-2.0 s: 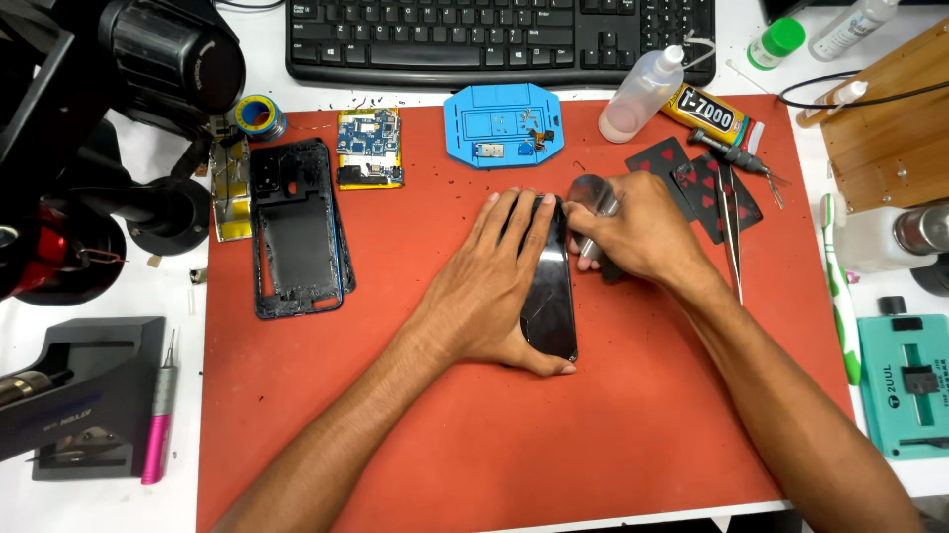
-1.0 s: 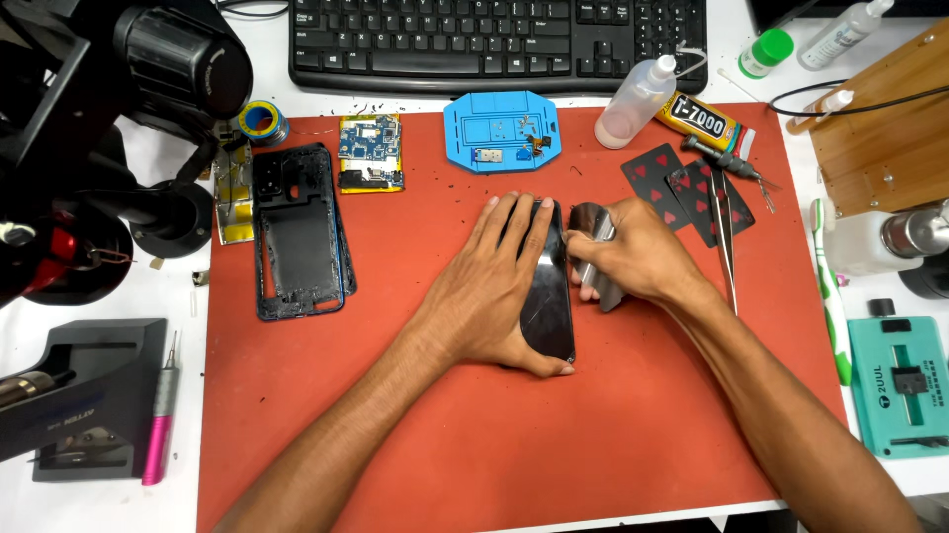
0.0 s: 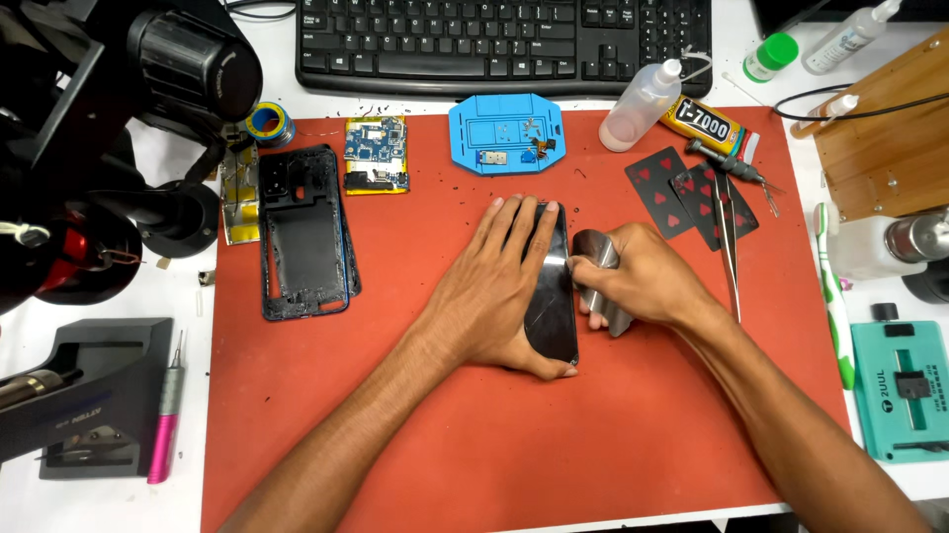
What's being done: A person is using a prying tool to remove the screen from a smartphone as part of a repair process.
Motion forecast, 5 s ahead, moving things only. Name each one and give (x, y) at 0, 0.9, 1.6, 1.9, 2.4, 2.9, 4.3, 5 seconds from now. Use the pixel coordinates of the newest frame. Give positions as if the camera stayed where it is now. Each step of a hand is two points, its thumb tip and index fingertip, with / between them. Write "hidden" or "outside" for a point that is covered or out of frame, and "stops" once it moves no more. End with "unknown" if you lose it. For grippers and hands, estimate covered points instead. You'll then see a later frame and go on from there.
black smartphone: (541, 284) (542, 285) (543, 285) (543, 286) (542, 287) (537, 287) (532, 286) (519, 283)
flat metal prying tool: (601, 280) (603, 309) (603, 333) (609, 359) (644, 304) (623, 297) (661, 249) (652, 275)
left hand: (571, 372)/(554, 209) (573, 374)/(556, 209) (573, 373)/(557, 208) (578, 372)/(558, 209) (577, 377)/(574, 213) (588, 314)/(586, 272) (569, 288)/(513, 206) (518, 328)/(567, 212)
right hand: (572, 267)/(593, 294) (575, 292)/(591, 337) (580, 318)/(597, 369) (584, 344)/(608, 397) (609, 285)/(630, 319) (599, 280)/(604, 286) (635, 230)/(627, 242) (623, 260)/(622, 271)

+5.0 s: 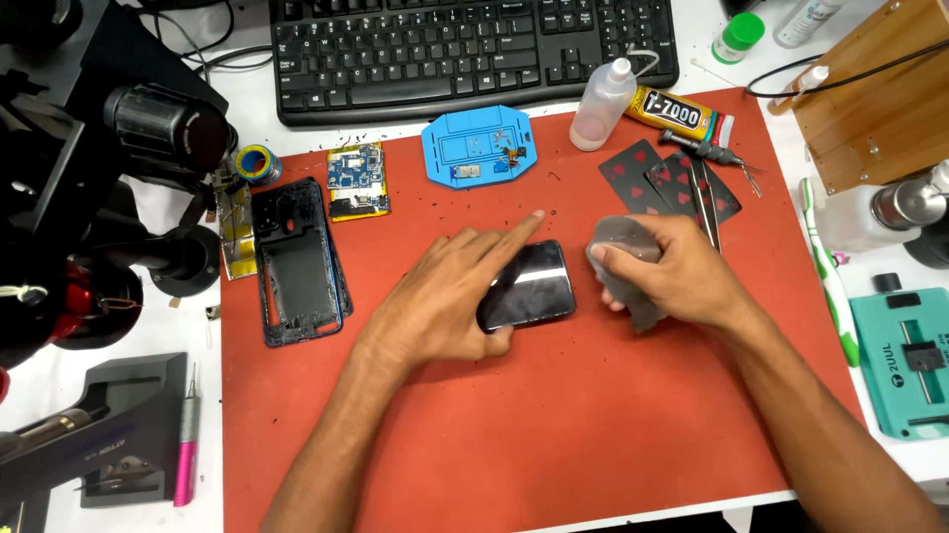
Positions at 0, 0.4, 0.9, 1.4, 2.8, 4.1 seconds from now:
flat metal prying tool: (627, 269) (616, 287) (608, 298) (601, 301) (609, 317) (609, 320)
left hand: (502, 334)/(535, 217) (555, 327)/(537, 248) (566, 323)/(538, 248) (565, 322)/(538, 246) (567, 318)/(538, 247) (555, 319)/(535, 250)
right hand: (598, 258)/(597, 268) (590, 278)/(601, 296) (577, 293)/(595, 314) (566, 292)/(584, 313) (575, 310)/(589, 344) (575, 301)/(584, 341)

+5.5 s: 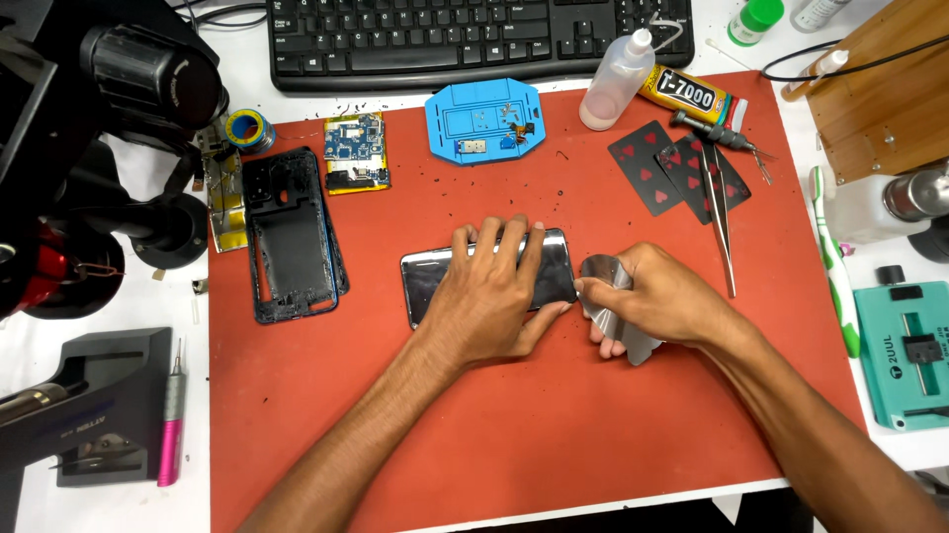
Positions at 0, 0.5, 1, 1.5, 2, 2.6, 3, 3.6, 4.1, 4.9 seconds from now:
right hand: (579, 294)/(589, 333) (583, 276)/(587, 315) (575, 288)/(585, 323) (577, 282)/(586, 320) (576, 276)/(581, 311) (573, 277)/(586, 311) (580, 286)/(592, 327) (579, 292)/(591, 330) (579, 287)/(589, 329) (577, 272)/(585, 315)

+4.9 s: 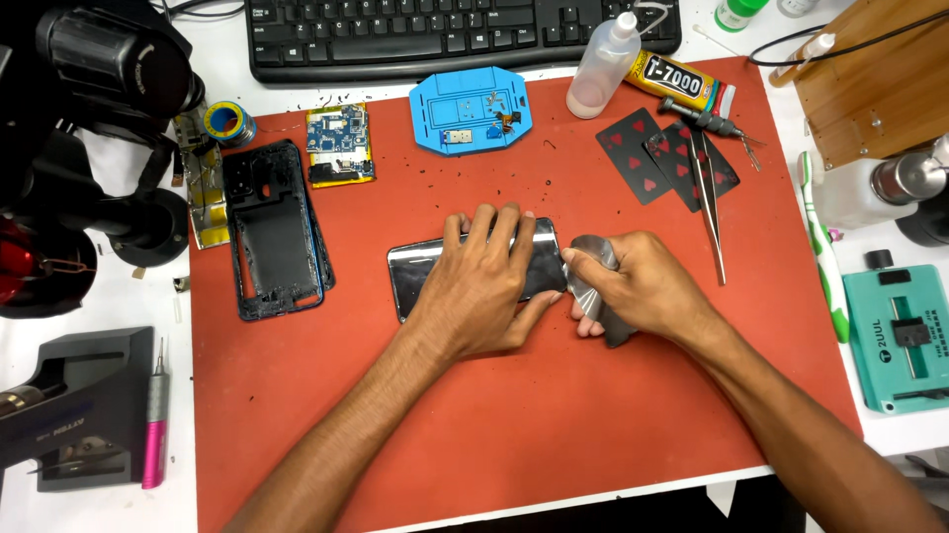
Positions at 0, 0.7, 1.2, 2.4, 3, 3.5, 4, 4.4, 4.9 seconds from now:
flat metal prying tool: (599, 287) (602, 288) (597, 284) (617, 291) stops
translucent plastic squeeze bottle: (603, 67) (603, 67) (603, 67) (603, 67) (603, 67) (615, 62) (616, 80) (646, 121) (656, 196)
left hand: (552, 294)/(529, 221) (553, 292)/(528, 223) (551, 294)/(528, 222) (549, 284)/(524, 219) (567, 115)/(550, 148) (648, 16)/outside (641, 8)/(658, 11) (646, 49)/(690, 13) (584, 229)/(615, 208)
right hand: (565, 263)/(574, 306) (564, 267)/(575, 311) (560, 258)/(571, 303) (593, 233)/(605, 242) (660, 94)/(622, 150) (601, 100)/(650, 36) (601, 97)/(636, 34) (630, 145)/(658, 72) (659, 218)/(646, 177)

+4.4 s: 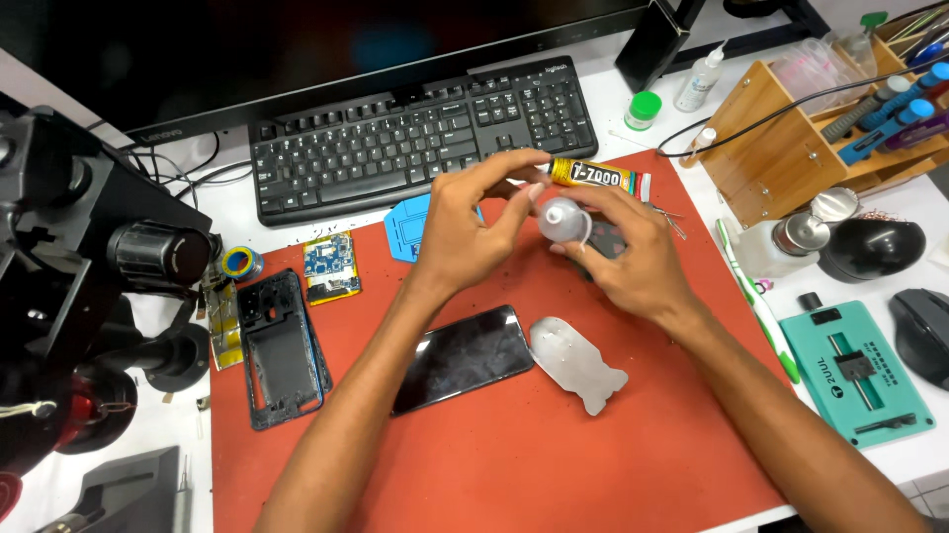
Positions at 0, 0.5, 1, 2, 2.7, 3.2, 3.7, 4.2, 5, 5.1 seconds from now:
translucent plastic squeeze bottle: (564, 222) (588, 277) (594, 287) (591, 285) stops
left hand: (536, 183)/(555, 161) (530, 314)/(553, 293) (540, 331)/(555, 317) (546, 339)/(554, 316) (548, 338)/(553, 317) (548, 339)/(554, 318) (548, 338)/(553, 317) (546, 338)/(553, 318) (524, 293)/(537, 290) (528, 294)/(535, 287)
right hand: (551, 244)/(558, 190) (593, 296)/(570, 266) (596, 299)/(571, 289) (599, 291)/(566, 297) (601, 288)/(561, 300) (597, 289)/(561, 299) (590, 291)/(559, 298) (592, 298)/(567, 283) (591, 301)/(573, 265) (577, 309)/(568, 266)

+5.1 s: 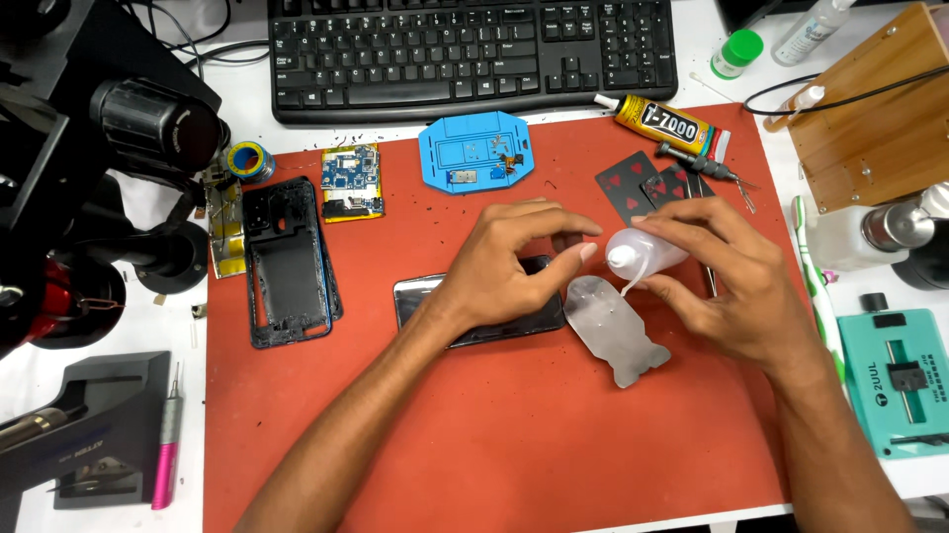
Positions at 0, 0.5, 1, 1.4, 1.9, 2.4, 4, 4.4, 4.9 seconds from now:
translucent plastic squeeze bottle: (648, 249) (647, 255) (647, 257) (645, 259) (644, 260) (625, 265) (578, 130) stops
left hand: (591, 247)/(598, 241) (626, 292)/(611, 274) (589, 233)/(600, 245) (593, 232)/(603, 254) (591, 232)/(602, 252) (582, 232)/(593, 236) unknown
right hand: (636, 273)/(638, 222) (625, 281)/(630, 222) (627, 286)/(635, 222) (626, 288)/(634, 221) (625, 288)/(632, 223) (610, 290)/(621, 228) (564, 139)/(602, 102) (586, 187)/(648, 120) (614, 217)/(635, 199)

